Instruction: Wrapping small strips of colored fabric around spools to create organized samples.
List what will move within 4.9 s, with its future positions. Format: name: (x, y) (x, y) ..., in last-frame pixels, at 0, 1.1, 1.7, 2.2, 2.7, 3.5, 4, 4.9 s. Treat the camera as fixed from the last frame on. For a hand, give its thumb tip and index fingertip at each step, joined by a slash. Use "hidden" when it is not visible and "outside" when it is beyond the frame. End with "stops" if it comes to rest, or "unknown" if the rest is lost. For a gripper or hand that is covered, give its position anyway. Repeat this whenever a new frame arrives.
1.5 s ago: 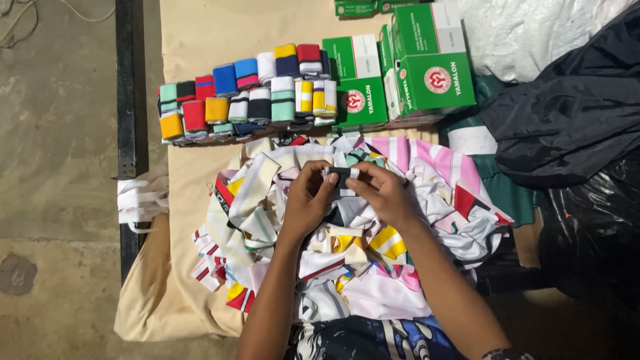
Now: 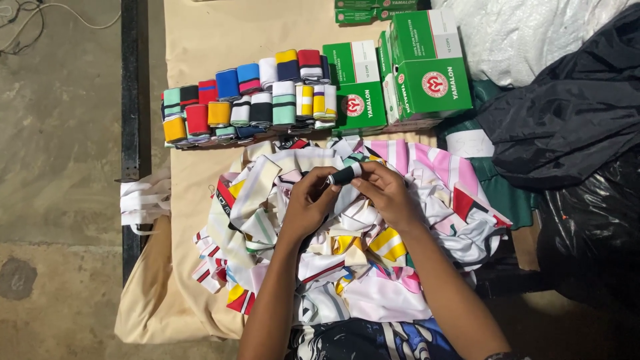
dark green and white fabric strip roll: (345, 175) (383, 178) (349, 171) (343, 170) (348, 176) (360, 161) (347, 166) (353, 183)
left hand: (337, 189)/(339, 176) (382, 192)/(378, 181) (353, 167)/(354, 160) (343, 171)/(337, 165) (321, 163)/(338, 162) (359, 170)/(353, 166) (339, 179)/(340, 166) (350, 195)/(354, 181)
right hand: (356, 181)/(352, 171) (398, 189)/(400, 171) (361, 175)/(359, 156) (351, 182)/(347, 174) (370, 175)/(360, 170) (368, 170)/(361, 161) (362, 174)/(361, 165) (372, 182)/(367, 179)

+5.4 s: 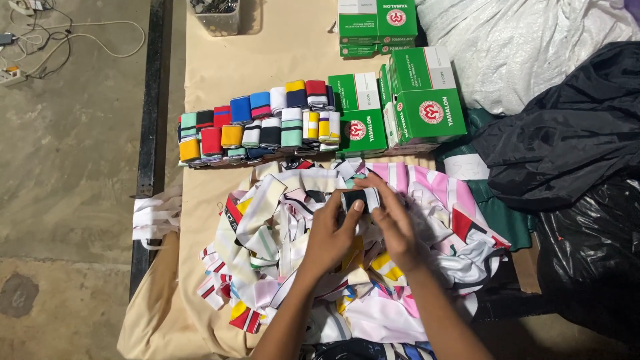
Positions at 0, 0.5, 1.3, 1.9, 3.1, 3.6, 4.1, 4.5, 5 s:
dark green and white fabric strip roll: (360, 200) (358, 204) (378, 192) (353, 187) (345, 187) (355, 191) (355, 195) (353, 190) (351, 189)
left hand: (359, 204)/(362, 201) (365, 199)/(370, 197) (380, 210)/(373, 186) (348, 192)/(347, 181) (347, 185)/(345, 182) (361, 198)/(349, 178) (335, 189)/(344, 176) (349, 196)/(350, 185) (345, 193)/(344, 183)
right hand: (377, 209)/(370, 173) (377, 207)/(372, 174) (400, 187)/(391, 176) (365, 197)/(361, 187) (362, 192)/(357, 167) (370, 193)/(366, 184) (376, 201)/(367, 190) (366, 198)/(365, 178) (365, 201)/(362, 188)

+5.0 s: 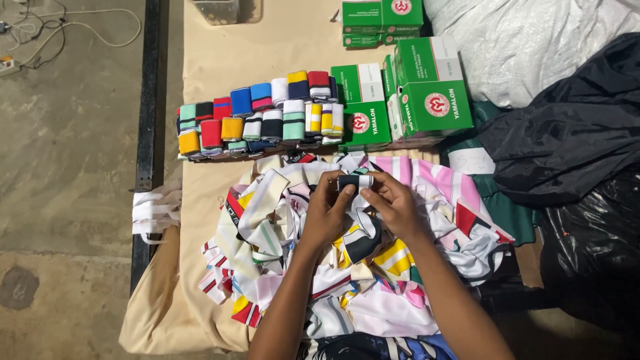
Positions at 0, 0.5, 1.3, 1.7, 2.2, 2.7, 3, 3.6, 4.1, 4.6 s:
dark green and white fabric strip roll: (354, 183) (357, 187) (368, 186) (380, 174) (370, 180) (365, 179) (363, 183) (358, 177) stops
left hand: (347, 186)/(347, 177) (352, 191)/(352, 181) (366, 206)/(361, 193) (371, 207)/(362, 205) (357, 195)/(350, 183) (356, 196)/(358, 183) (349, 187)/(355, 186) (353, 188)/(352, 178) (363, 196)/(349, 169) (351, 189)/(349, 175)
right hand: (368, 195)/(365, 181) (377, 187)/(366, 182) (377, 185)/(373, 173) (389, 176)/(389, 164) (391, 185)/(379, 168) (372, 186)/(373, 164) (370, 189)/(369, 169) (378, 190)/(381, 158) (367, 188)/(358, 180) (368, 192)/(363, 176)

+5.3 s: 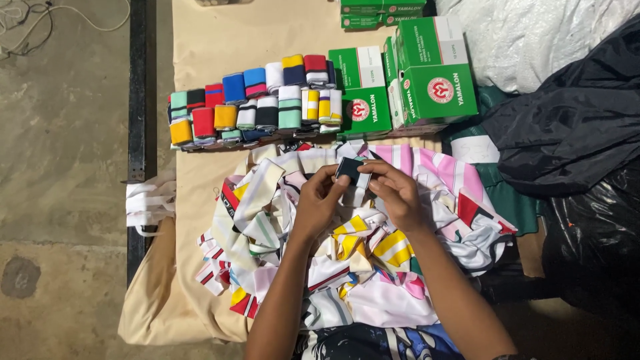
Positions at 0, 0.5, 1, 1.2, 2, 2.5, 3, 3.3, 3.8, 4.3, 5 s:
dark green and white fabric strip roll: (353, 173) (351, 177) (350, 177) (352, 180) (355, 175) (351, 176) (267, 177) (192, 74) (209, 87) (211, 90) (212, 97)
left hand: (345, 177)/(348, 167) (348, 180)/(350, 177) (338, 175)/(343, 171) (334, 170)/(346, 168) (352, 180)/(351, 170) (354, 184)/(351, 173) (290, 173)/(271, 156) (188, 75)/(178, 74) (204, 88)/(196, 82) (207, 89)/(203, 87) (218, 95)/(217, 88)
right hand: (372, 185)/(360, 170) (365, 190)/(362, 178) (362, 186)/(361, 174) (362, 186)/(361, 174) (368, 176)/(372, 152) (365, 176)/(373, 157) (365, 179)/(364, 162) (356, 182)/(352, 165) (354, 184)/(351, 166) stops

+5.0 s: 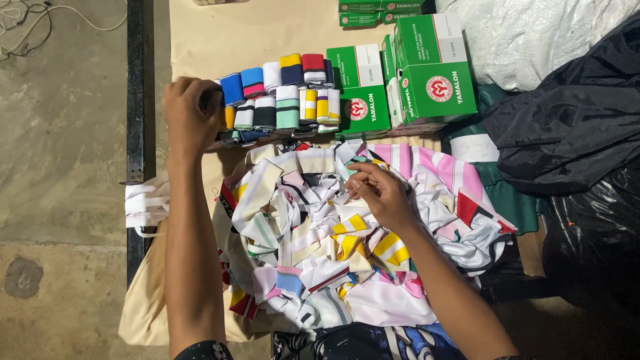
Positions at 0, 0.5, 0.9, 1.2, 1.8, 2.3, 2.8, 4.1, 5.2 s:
cream and white fabric strip: hidden hidden hidden hidden (313, 165) (321, 172) (328, 178) (410, 257) (388, 241)
left hand: (216, 96)/(215, 88) (259, 127)/(260, 116) (325, 180)/(326, 173) (318, 171)/(321, 164) (308, 165)/(308, 162) (366, 176)/(363, 172) (289, 161)/(286, 158) (348, 179)/(341, 205) (429, 291)/(437, 287)
right hand: (353, 184)/(348, 169) (351, 184)/(346, 174) (346, 189)/(345, 169) (363, 177)/(361, 176) (373, 166)/(370, 157) (357, 196)/(359, 190) (367, 180)/(357, 176) (496, 353)/(500, 329) (378, 210)/(352, 177)

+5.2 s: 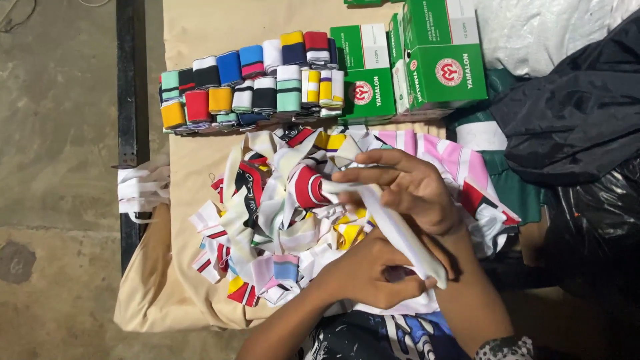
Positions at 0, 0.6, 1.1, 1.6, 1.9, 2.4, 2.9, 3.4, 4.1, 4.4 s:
cream and white fabric strip: (395, 228) (364, 226) (359, 209) (380, 228) (401, 183) (433, 171) (366, 173) (357, 166) (351, 157) (359, 168)
left hand: (436, 279)/(444, 276) (330, 142)/(358, 182) (428, 208)/(415, 294) (476, 316)/(459, 324) (442, 250)/(399, 285) (427, 233)/(391, 247) (362, 167)/(375, 193) (361, 150)/(357, 137) (350, 159)/(350, 156) (339, 159)/(351, 156)
right hand: (385, 196)/(358, 161) (474, 305)/(464, 307) (432, 264)/(451, 291) (364, 220)/(327, 160) (389, 164)/(374, 136) (454, 133)/(443, 105) (380, 192)/(360, 200) (369, 172)/(374, 153) (359, 158)/(357, 152) (373, 155)/(366, 153)

